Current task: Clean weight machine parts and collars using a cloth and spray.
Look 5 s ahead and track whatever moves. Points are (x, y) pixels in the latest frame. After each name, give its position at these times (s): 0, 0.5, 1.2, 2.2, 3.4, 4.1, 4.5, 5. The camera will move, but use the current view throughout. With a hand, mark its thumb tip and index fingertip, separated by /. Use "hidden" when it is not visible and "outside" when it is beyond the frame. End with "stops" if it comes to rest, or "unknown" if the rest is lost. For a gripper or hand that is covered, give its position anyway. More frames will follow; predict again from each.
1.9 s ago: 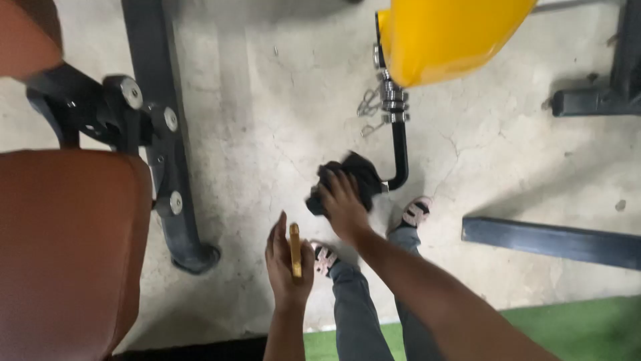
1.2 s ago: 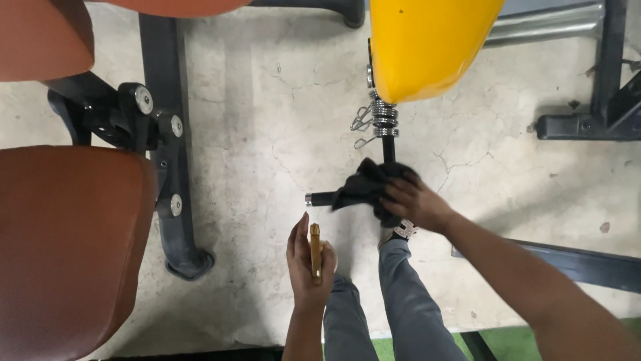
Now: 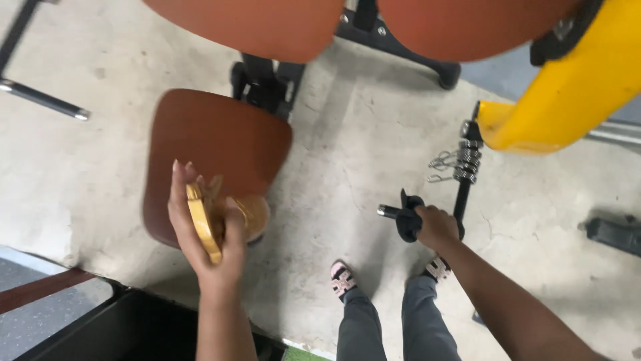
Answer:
dark grey cloth: (410, 217) (385, 209) (417, 199) (466, 189) (429, 232) (416, 241) (419, 235) (453, 228)
chrome spring collar: (462, 176) (462, 176) (462, 176) (476, 166) (433, 218) (400, 216) (347, 195) (435, 254)
left hand: (226, 204)/(177, 169) (233, 193)/(184, 174) (252, 210)/(171, 225) (449, 185)/(458, 164) (397, 245)/(395, 227) (379, 234)/(375, 235) (347, 213)/(340, 223) (414, 274)/(410, 278)
right hand: (420, 230)/(417, 214) (396, 228)/(396, 202) (425, 210)/(431, 187) (471, 200)/(471, 181) (427, 236)/(436, 230) (414, 245)/(436, 235) (425, 234)/(433, 222) (464, 260)/(469, 217)

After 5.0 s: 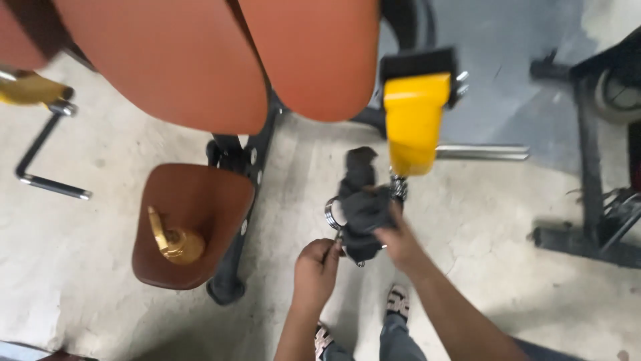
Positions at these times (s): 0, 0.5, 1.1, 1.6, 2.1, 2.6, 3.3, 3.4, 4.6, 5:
dark grey cloth: (364, 206) (369, 212) (368, 193) (378, 174) (392, 185) (366, 221) (391, 205) (391, 202) (375, 248) (370, 299)
chrome spring collar: (337, 216) (372, 299) (365, 294) (393, 277) (419, 288) (343, 306) (390, 293) (377, 271) (336, 268) (302, 350)
left hand: (337, 245)/(337, 250) (371, 303)/(363, 305) (367, 290)/(357, 300) (357, 263)/(373, 293) (375, 276)/(384, 274) (377, 264)/(382, 259) (390, 273)/(370, 251) (382, 263)/(362, 247) (328, 265)/(310, 257) (273, 298)/(273, 253)
right hand: (376, 230)/(373, 195) (375, 193)/(362, 183) (373, 183)/(369, 162) (405, 199)/(379, 177) (413, 161)/(401, 168) (375, 218)/(368, 191) (408, 188)/(391, 167) (412, 186)/(391, 168) (363, 247)/(368, 217) (361, 298)/(355, 267)

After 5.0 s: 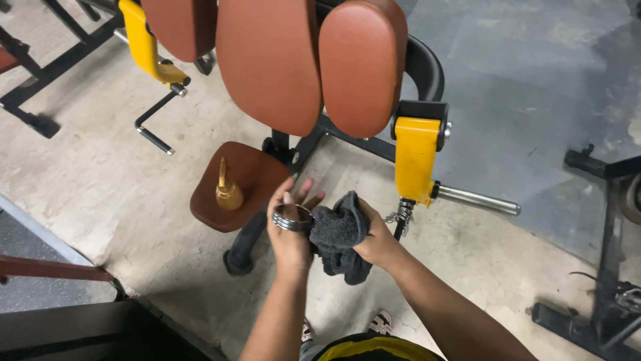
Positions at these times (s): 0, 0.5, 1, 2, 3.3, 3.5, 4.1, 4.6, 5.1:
dark grey cloth: (340, 235) (339, 191) (364, 177) (367, 208) (344, 245) (340, 213) (344, 241) (464, 268) (536, 246)
chrome spring collar: (292, 218) (324, 227) (346, 223) (344, 198) (238, 170) (236, 173) (332, 195) (471, 221) (545, 218)
left hand: (285, 197)/(292, 182) (331, 195)/(330, 165) (347, 193)/(343, 173) (329, 193)/(332, 159) (225, 162)/(222, 143) (221, 169)/(212, 140) (312, 219)/(310, 202) (444, 242)/(449, 231) (479, 231)/(480, 217)
right hand: (335, 231)/(337, 212) (336, 205)/(342, 173) (364, 179)/(371, 163) (370, 187)/(356, 186) (344, 234)/(349, 217) (337, 225)/(338, 212) (354, 227)/(354, 220) (483, 265)/(474, 255) (544, 237)/(546, 234)

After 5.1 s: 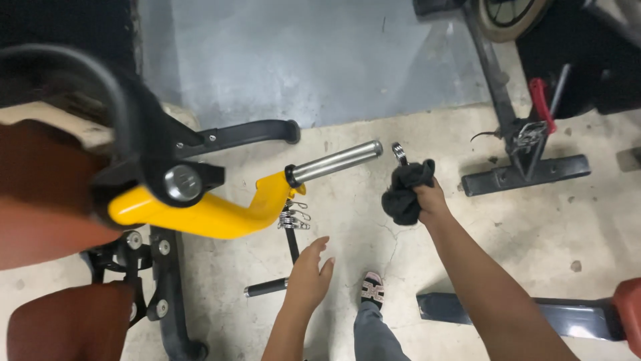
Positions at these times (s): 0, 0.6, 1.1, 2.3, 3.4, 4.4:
dark grey cloth: (407, 191) (376, 182) (373, 181) (250, 321) outside outside
chrome spring collar: (400, 154) (370, 149) (368, 148) (138, 342) outside outside
left hand: (331, 258)/(325, 237) (339, 215)/(334, 198) (342, 216)/(339, 200) (111, 355)/(138, 327) outside outside
right hand: (408, 178)/(409, 170) (377, 176)/(387, 163) (374, 176)/(382, 161) (252, 327)/(223, 289) outside outside

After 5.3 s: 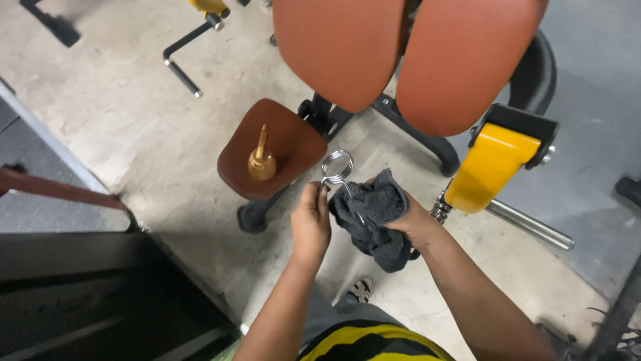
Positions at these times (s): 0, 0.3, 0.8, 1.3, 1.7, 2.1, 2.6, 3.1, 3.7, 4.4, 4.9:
dark grey cloth: (373, 217) (371, 199) (370, 207) (377, 214) (413, 217) (481, 258) (480, 254) (474, 266) (446, 271) (419, 278) (410, 277)
chrome spring collar: (338, 169) (242, 143) (254, 133) (274, 136) (259, 122) stops
chrome spring collar: hidden hidden hidden hidden hidden hidden (437, 210) (431, 211) (409, 231) hidden hidden
left hand: (324, 189)/(322, 187) (245, 167)/(244, 164) (244, 144)/(248, 141) (267, 151)/(258, 137) (298, 128)/(297, 115) (419, 218)/(428, 211) (439, 220)/(432, 202) (436, 218)/(422, 211) (419, 255)/(410, 245) (375, 243)/(382, 234) (352, 224)/(365, 200)
right hand: (371, 219)/(367, 187) (370, 196)/(365, 174) (370, 198)/(374, 190) (381, 213)/(386, 204) (427, 219)/(432, 203) (491, 258)/(495, 249) (488, 254)/(492, 248) (483, 263)/(485, 260) (455, 270)/(458, 265) (427, 277)/(432, 273) (416, 277)/(423, 271)

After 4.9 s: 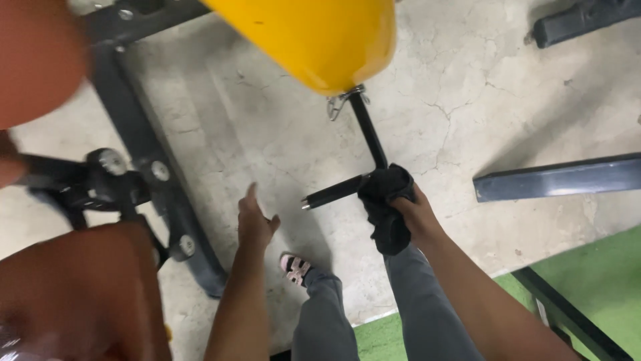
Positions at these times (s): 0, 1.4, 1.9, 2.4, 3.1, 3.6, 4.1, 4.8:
dark grey cloth: (387, 206) (287, 335) (309, 331) outside outside (91, 359) outside (274, 354)
left hand: (280, 222)/(258, 184) outside outside outside outside outside outside outside
right hand: (392, 201)/(392, 179) (292, 341)/(254, 269) (279, 337)/(273, 290) outside outside outside/(58, 267) outside/(119, 276) (196, 360)/(193, 292)

